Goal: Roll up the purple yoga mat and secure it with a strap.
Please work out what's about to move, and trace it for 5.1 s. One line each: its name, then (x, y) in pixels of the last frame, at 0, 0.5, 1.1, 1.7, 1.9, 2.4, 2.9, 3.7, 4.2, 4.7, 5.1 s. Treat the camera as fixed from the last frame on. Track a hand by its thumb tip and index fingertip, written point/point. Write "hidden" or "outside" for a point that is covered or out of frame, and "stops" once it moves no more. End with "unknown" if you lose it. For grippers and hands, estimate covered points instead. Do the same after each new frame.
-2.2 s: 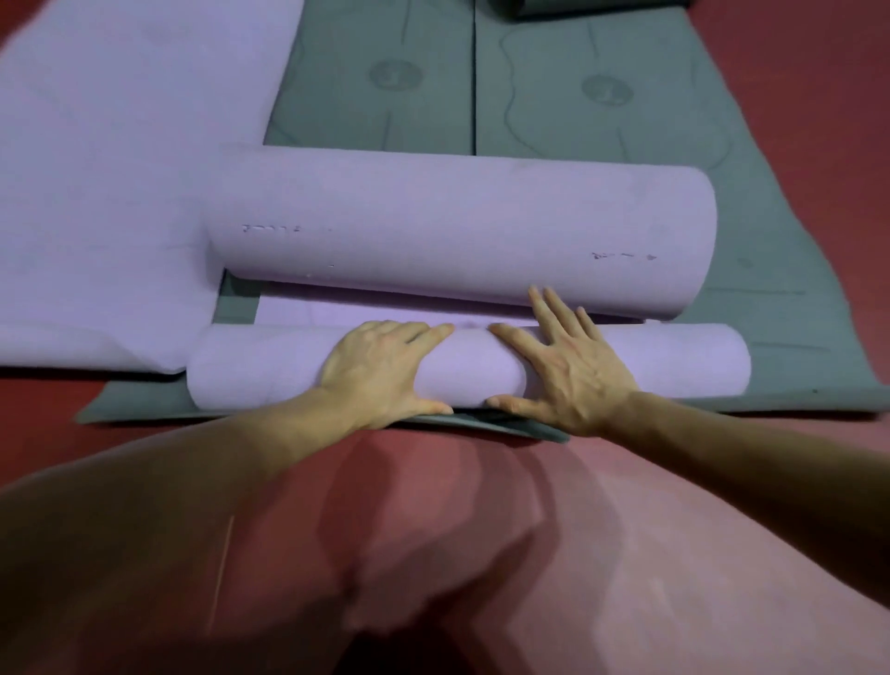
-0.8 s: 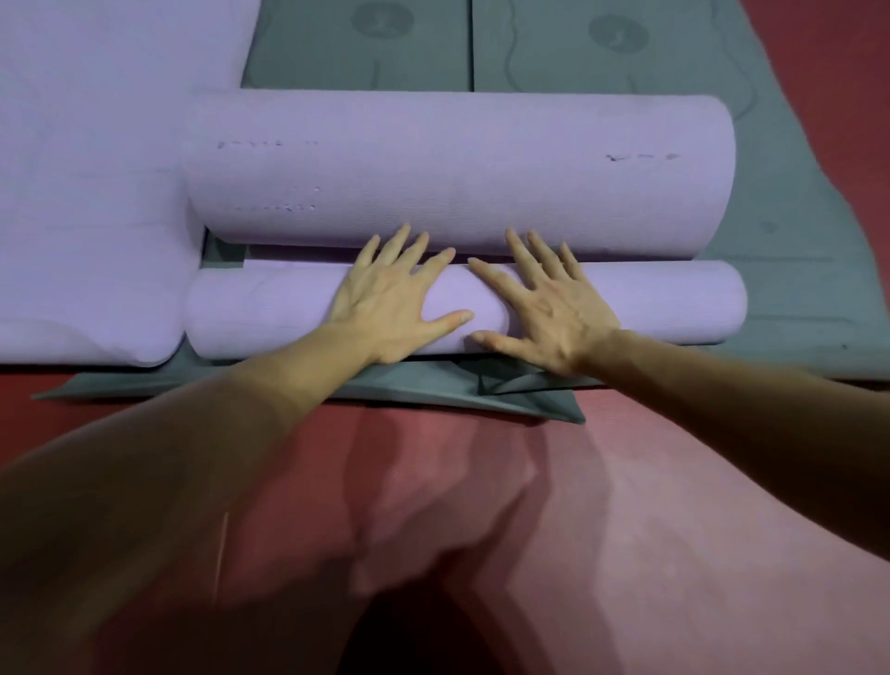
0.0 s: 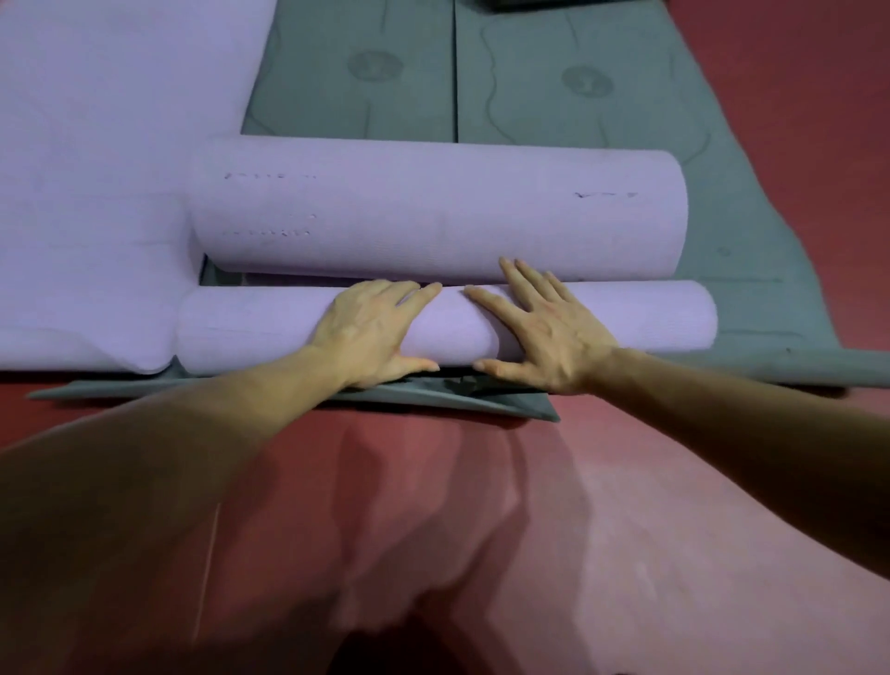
purple yoga mat: (448, 315) (445, 350) (452, 326) (452, 304) (451, 298) (449, 307) (442, 362) (445, 327) (443, 315) (440, 307) (438, 349)
left hand: (433, 366)/(426, 287) (441, 404)/(437, 318) (438, 352)/(440, 285) (437, 328)/(427, 263) (440, 338)/(427, 259) (435, 357)/(417, 281) (428, 417)/(413, 338) (432, 321)/(414, 282) (429, 312)/(416, 270) (434, 359)/(421, 265) (440, 394)/(426, 306)
right hand: (477, 360)/(474, 284) (472, 358)/(463, 307) (464, 353)/(464, 284) (464, 310)/(466, 266) (463, 305)/(467, 256) (471, 342)/(476, 277) (471, 387)/(467, 329) (461, 325)/(457, 281) (458, 317)/(454, 275) (466, 330)/(467, 276) (457, 384)/(471, 320)

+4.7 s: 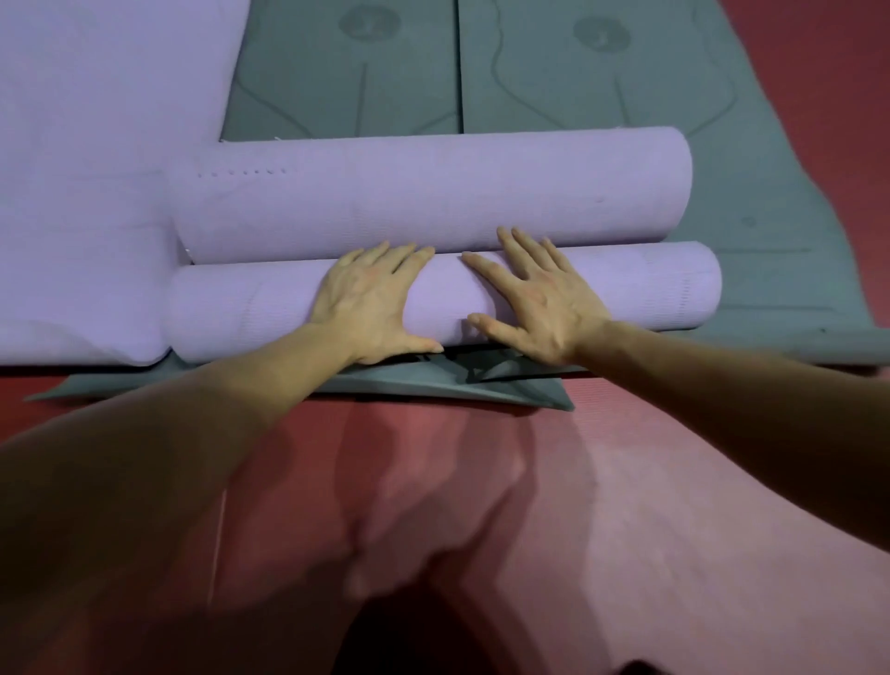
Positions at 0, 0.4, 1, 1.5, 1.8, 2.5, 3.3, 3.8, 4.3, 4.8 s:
purple yoga mat: (445, 290) (444, 335) (442, 337) (439, 313) (441, 306) (437, 290) (442, 345) (441, 324) (439, 301) (439, 286)
left hand: (439, 344)/(423, 244) (447, 383)/(430, 289) (454, 374)/(428, 285) (440, 323)/(424, 261) (434, 317)/(418, 256) (434, 346)/(418, 237) (435, 399)/(420, 301) (441, 315)/(422, 267) (441, 299)/(421, 247) (446, 316)/(416, 229)
right hand: (474, 314)/(473, 254) (464, 373)/(479, 303) (458, 366)/(465, 293) (458, 305)/(456, 257) (457, 305)/(456, 256) (457, 296)/(456, 240) (458, 355)/(449, 293) (451, 334)/(451, 277) (446, 280)/(459, 235) (452, 272)/(468, 238)

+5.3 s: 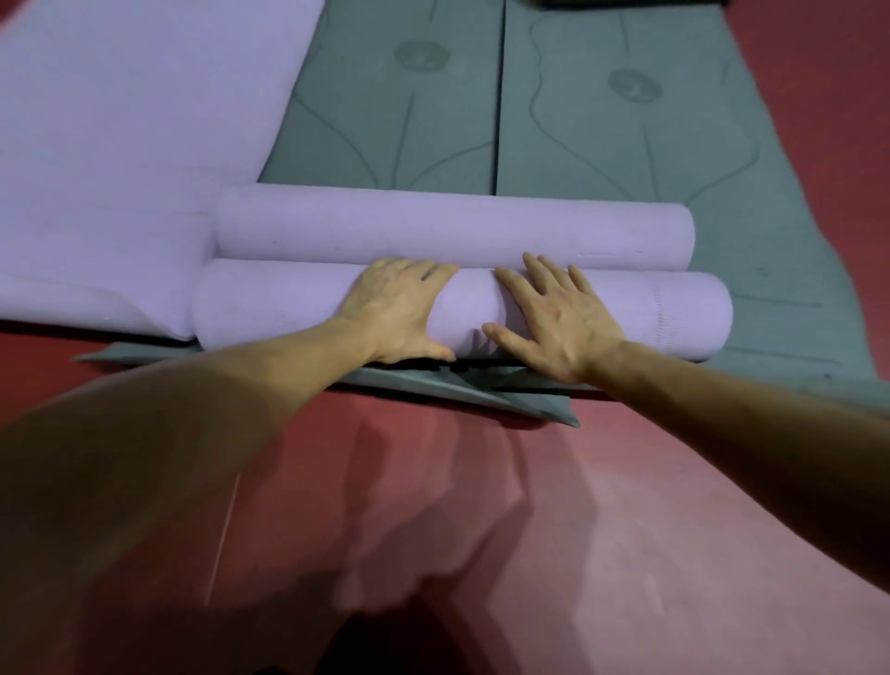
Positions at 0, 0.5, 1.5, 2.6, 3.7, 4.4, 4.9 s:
purple yoga mat: (466, 305) (456, 364) (455, 325) (448, 337) (451, 313) (451, 296) (451, 351)
left hand: (455, 359)/(449, 263) (440, 429)/(432, 326) (447, 294)/(430, 249) (456, 383)/(433, 299) (446, 321)/(429, 255) (435, 351)/(431, 244) (444, 407)/(445, 300)
right hand: (489, 326)/(505, 269) (468, 378)/(474, 324) (475, 328)/(475, 278) (480, 375)/(476, 303) (466, 290)/(474, 239) (471, 321)/(484, 254) (467, 369)/(471, 297)

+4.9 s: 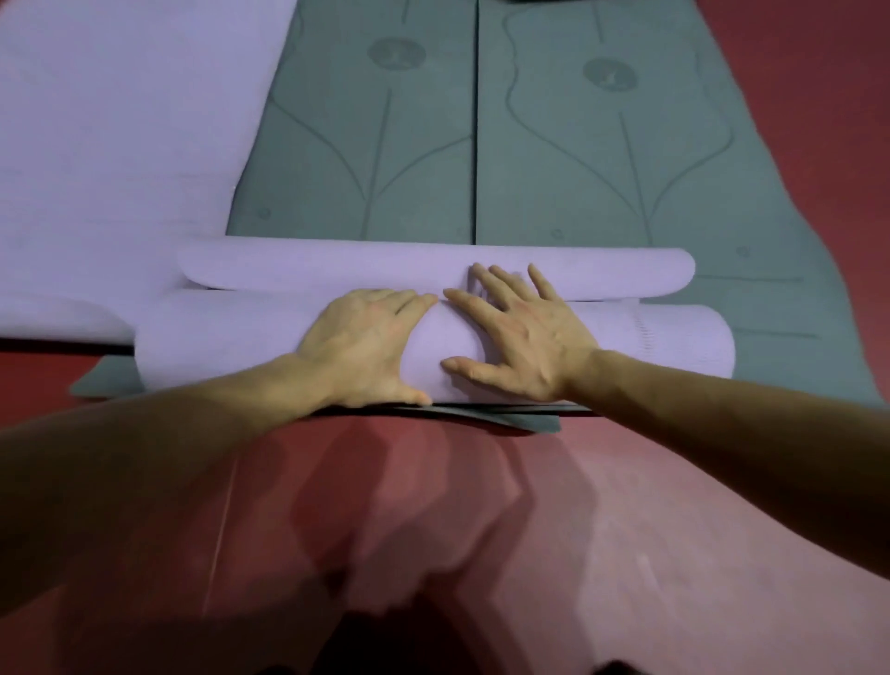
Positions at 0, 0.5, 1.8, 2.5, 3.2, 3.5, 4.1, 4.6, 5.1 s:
purple yoga mat: (437, 344) (441, 337) (443, 279) (439, 281) (432, 264) (418, 232) (371, 328) (347, 291) outside
left hand: (432, 399)/(428, 294) (448, 324)/(438, 265) (414, 327)/(423, 224) (422, 308)/(392, 239) (222, 351)/(166, 282) (58, 517)/(26, 483) outside outside unknown
right hand: (452, 360)/(454, 289) (456, 339)/(459, 275) (459, 316)/(468, 240) (415, 326)/(439, 236) (298, 357)/(252, 242) (293, 343)/(214, 245) (214, 572)/(76, 496) (136, 517)/outside unknown

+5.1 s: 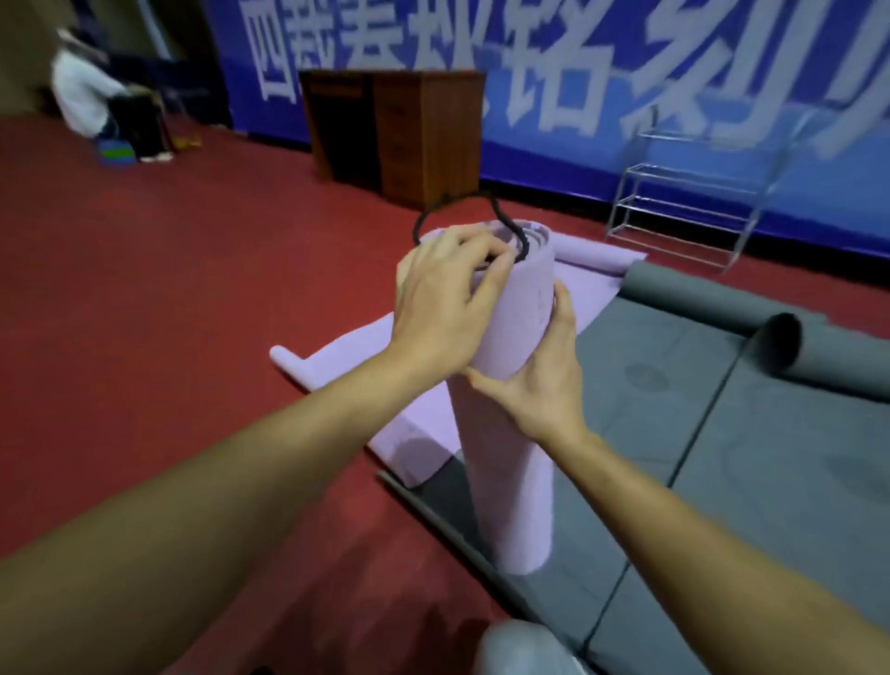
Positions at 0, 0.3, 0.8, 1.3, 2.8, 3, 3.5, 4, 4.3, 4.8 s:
purple yoga mat: (501, 418) (525, 437) (507, 428) (507, 428) (507, 428) (507, 428) (507, 428) (515, 423) (531, 418) (521, 415)
black loop strap: (470, 227) (563, 255) (539, 248) (533, 276) (488, 287) (493, 323) (510, 392) (514, 427) (527, 422) (547, 418)
left hand: (504, 259)/(507, 265) (579, 310)/(589, 292) (538, 300)/(529, 294) (477, 306)/(468, 321) (444, 334)/(427, 235) (444, 351)/(458, 300) (479, 419)/(469, 358) (480, 458)/(471, 444) (498, 414)/(470, 362) (531, 427)/(489, 349)
right hand: (454, 368)/(553, 281) (519, 366)/(626, 280) (562, 300)/(574, 288) (579, 311)/(580, 320) (579, 231)/(554, 256) (578, 225)/(554, 280) (566, 364)/(545, 386) (524, 445)/(533, 426) (549, 425)/(562, 395) (513, 435)/(557, 369)

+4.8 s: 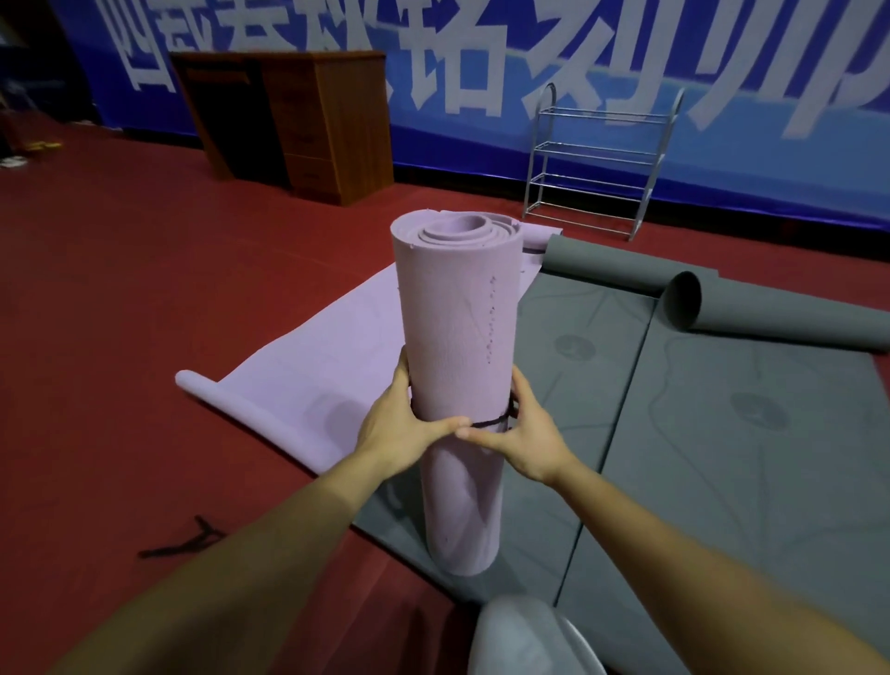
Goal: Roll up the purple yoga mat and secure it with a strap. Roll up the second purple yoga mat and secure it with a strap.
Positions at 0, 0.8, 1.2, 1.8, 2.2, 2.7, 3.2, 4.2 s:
purple yoga mat: (462, 411) (164, 480) outside outside (18, 603) (18, 603) (18, 603) hidden
purple yoga mat: (348, 348) (348, 348) (348, 348) (348, 348) (348, 348) (373, 316) (332, 340) (384, 426)
black loop strap: (483, 423) (33, 442) outside outside (1, 624) hidden hidden hidden
left hand: (472, 425)/(419, 345) (112, 411)/(43, 372) outside (99, 618)/(77, 599) (256, 487)/(264, 478) (259, 450)/(268, 446) (301, 444)/(305, 444) (303, 513)/(307, 507)
right hand: (454, 436)/(493, 358) (146, 406)/(181, 377) outside (214, 542)/(229, 515) (329, 479)/(344, 471) (319, 468)/(330, 449) (364, 472)/(367, 477) (440, 548)/(447, 540)

